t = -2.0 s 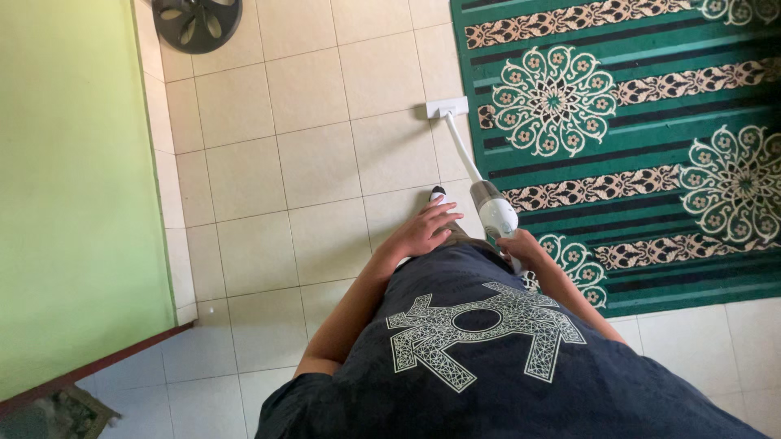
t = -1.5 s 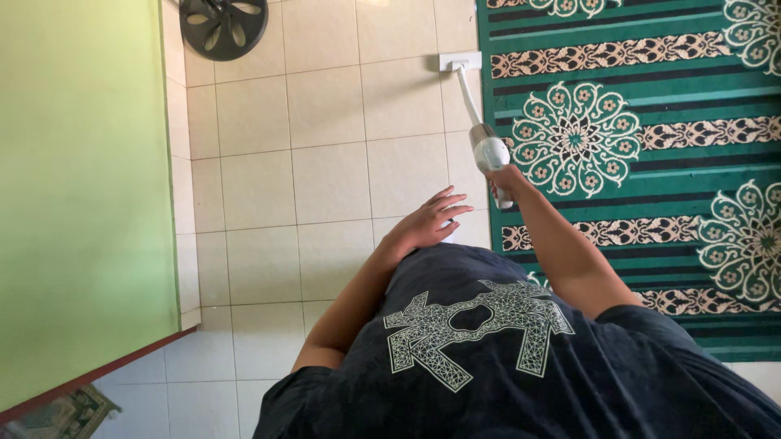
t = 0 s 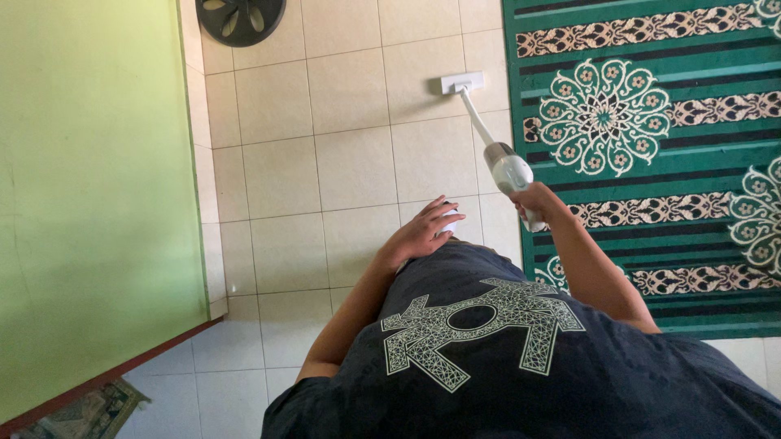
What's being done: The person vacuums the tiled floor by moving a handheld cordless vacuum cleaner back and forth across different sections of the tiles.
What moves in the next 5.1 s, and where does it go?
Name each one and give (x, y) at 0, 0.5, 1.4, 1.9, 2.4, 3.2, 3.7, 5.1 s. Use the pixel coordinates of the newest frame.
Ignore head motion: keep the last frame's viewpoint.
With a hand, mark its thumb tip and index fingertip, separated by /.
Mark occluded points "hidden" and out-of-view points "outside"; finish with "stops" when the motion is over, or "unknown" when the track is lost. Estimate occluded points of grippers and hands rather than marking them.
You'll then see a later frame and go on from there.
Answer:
white cordless stick vacuum: (498, 155) (494, 128) (462, 142) (448, 226) (441, 209) (430, 153) (408, 106) (353, 143)
left hand: (452, 233)/(464, 217) (463, 186)/(475, 167) (416, 222)/(428, 204) (390, 267)/(401, 249) (381, 267)/(391, 250) (376, 196)/(385, 178) (375, 203)/(385, 185) (295, 243)/(302, 225)
right hand: (510, 197)/(515, 204) (500, 177)/(505, 183) (457, 183)/(464, 188) (453, 275)/(459, 279) (450, 255)/(455, 263) (437, 198)/(441, 203) (410, 144)/(415, 148) (361, 179)/(365, 183)

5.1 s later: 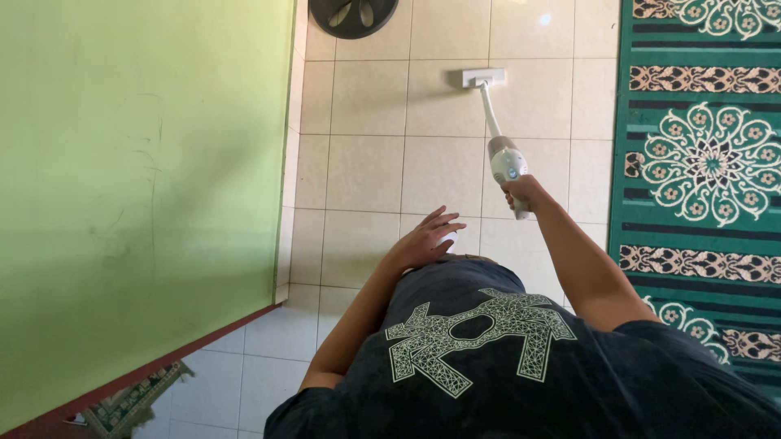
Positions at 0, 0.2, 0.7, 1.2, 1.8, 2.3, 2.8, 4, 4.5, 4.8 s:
white cordless stick vacuum: (502, 149) (495, 128) (487, 124) (454, 179) (438, 245) (431, 158) (433, 169) (382, 218) (371, 251) (371, 210)
left hand: (452, 244)/(463, 226) (447, 220)/(458, 203) (443, 205)/(454, 186) (398, 242)/(410, 226) (366, 273)/(377, 258) (363, 236)/(374, 219) (367, 194)/(378, 176) (303, 268)/(313, 253) (302, 281)/(314, 267) (302, 256)/(314, 243)
right hand: (502, 187)/(505, 191) (493, 170)/(496, 174) (483, 165)/(487, 170) (448, 223)/(451, 228) (442, 296)/(446, 303) (432, 200)/(435, 206) (427, 216)/(437, 219) (376, 261)/(381, 267) (370, 302)/(377, 305) (371, 257)/(377, 264)

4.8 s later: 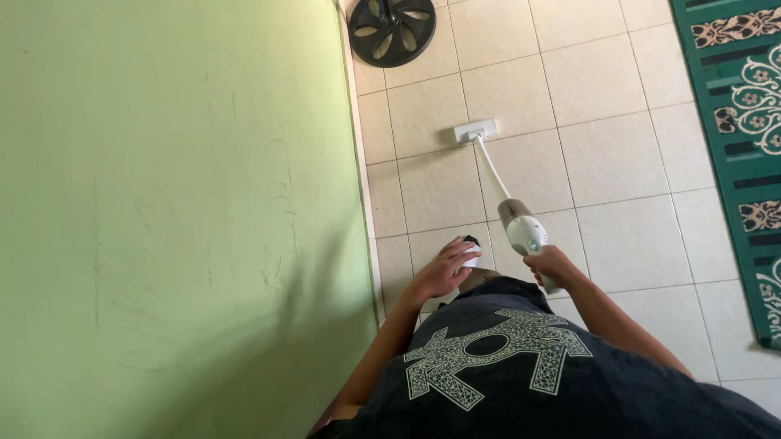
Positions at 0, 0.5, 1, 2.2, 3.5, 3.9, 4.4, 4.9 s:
white cordless stick vacuum: (512, 212) (488, 129) (489, 144) (449, 238) (443, 123) (446, 141) (473, 179) (467, 78)
left hand: (470, 271)/(478, 254) (469, 223)/(479, 205) (464, 214)/(472, 197) (405, 264)/(415, 246) (422, 202)/(428, 184) (407, 204)/(415, 187) (414, 195)/(423, 181) (417, 133)/(424, 116)
right hand: (526, 261)/(532, 268) (491, 168)/(496, 172) (496, 184)/(502, 191) (458, 285)/(464, 293) (447, 162)/(451, 167) (451, 182)/(457, 186) (482, 225)/(489, 228) (473, 120)/(477, 123)

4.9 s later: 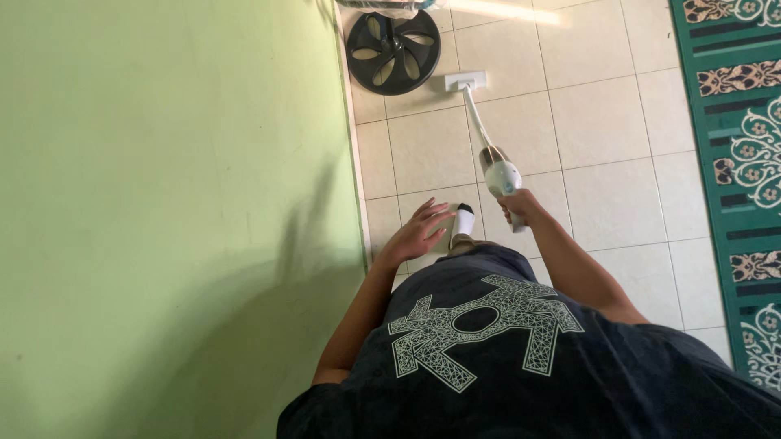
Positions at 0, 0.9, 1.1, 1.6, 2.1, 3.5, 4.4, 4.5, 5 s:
white cordless stick vacuum: (493, 159) (503, 79) (507, 99) (536, 199) (547, 197) (579, 160) (603, 115) (604, 90) (624, 81)
left hand: (445, 232)/(454, 214) (488, 168)/(498, 148) (484, 184)/(494, 167) (489, 237)/(499, 220) (496, 236)/(506, 218) (554, 198)/(565, 182) (589, 186)/(600, 167) (600, 174)/(609, 155) (629, 128)/(638, 109)
right hand: (497, 202)/(502, 207) (506, 121)/(512, 126) (510, 141)/(515, 146) (539, 249)/(549, 249) (555, 247)/(559, 251) (582, 208)/(591, 205) (604, 160)/(606, 164) (603, 133)/(606, 137) (634, 129)/(635, 134)

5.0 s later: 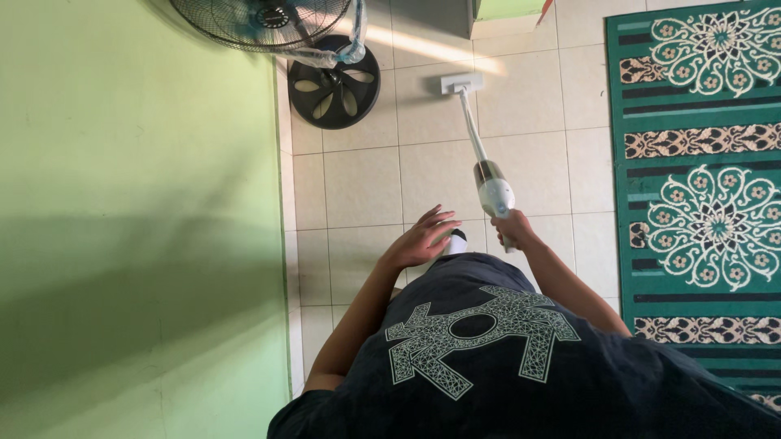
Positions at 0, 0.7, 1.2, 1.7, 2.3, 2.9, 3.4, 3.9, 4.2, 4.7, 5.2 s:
white cordless stick vacuum: (488, 173) (486, 118) (501, 220) (527, 279) (530, 188) (538, 135) (557, 141) (558, 160) (576, 237) (603, 266) (604, 143)
left hand: (450, 240)/(459, 224) (455, 244)/(464, 226) (447, 290)/(456, 273) (463, 312)/(474, 297) (486, 261)/(497, 244) (519, 221)/(528, 202) (542, 213)/(554, 194) (541, 257)/(551, 239) (560, 300)/(571, 283) (575, 312)/(588, 296) (591, 255)/(602, 235)
right hand: (492, 221)/(496, 224) (484, 153)/(488, 157) (501, 267)/(509, 265) (534, 332)/(539, 336) (532, 230)/(537, 235) (536, 179)/(540, 184) (554, 184)/(557, 189) (551, 203)/(556, 206) (577, 289)/(583, 283) (614, 322)/(614, 323) (599, 183)/(604, 187)

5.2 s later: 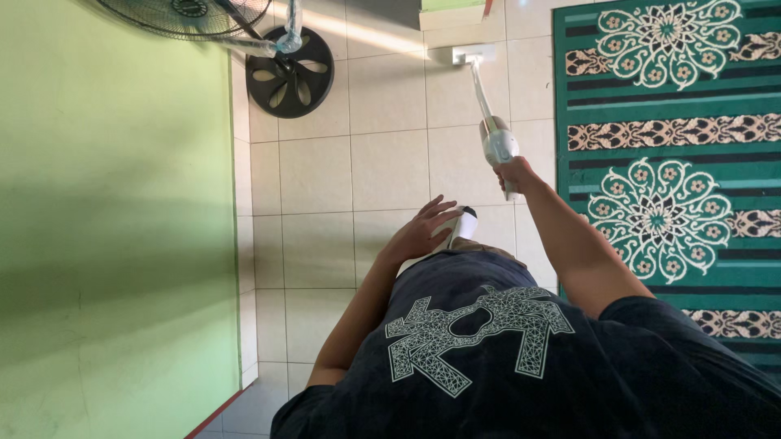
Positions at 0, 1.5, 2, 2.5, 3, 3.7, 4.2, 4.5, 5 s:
white cordless stick vacuum: (493, 129) (521, 195) (546, 235) (557, 116) (566, 110) (577, 84) (576, 129) (590, 197) (607, 227)
left hand: (450, 233)/(460, 214) (482, 238)/(495, 222) (494, 266)/(507, 251) (520, 214)/(533, 194) (548, 167)/(558, 147) (562, 165)/(575, 145) (560, 208)/(575, 190) (566, 255)/(578, 239) (576, 280)/(591, 263)
right hand: (490, 168)/(495, 172) (521, 246)/(526, 246) (556, 291)/(559, 294) (553, 156)/(559, 162) (565, 161)/(570, 164) (572, 126)/(575, 130) (569, 178)/(573, 180) (590, 249)/(591, 247) (612, 279)/(618, 279)

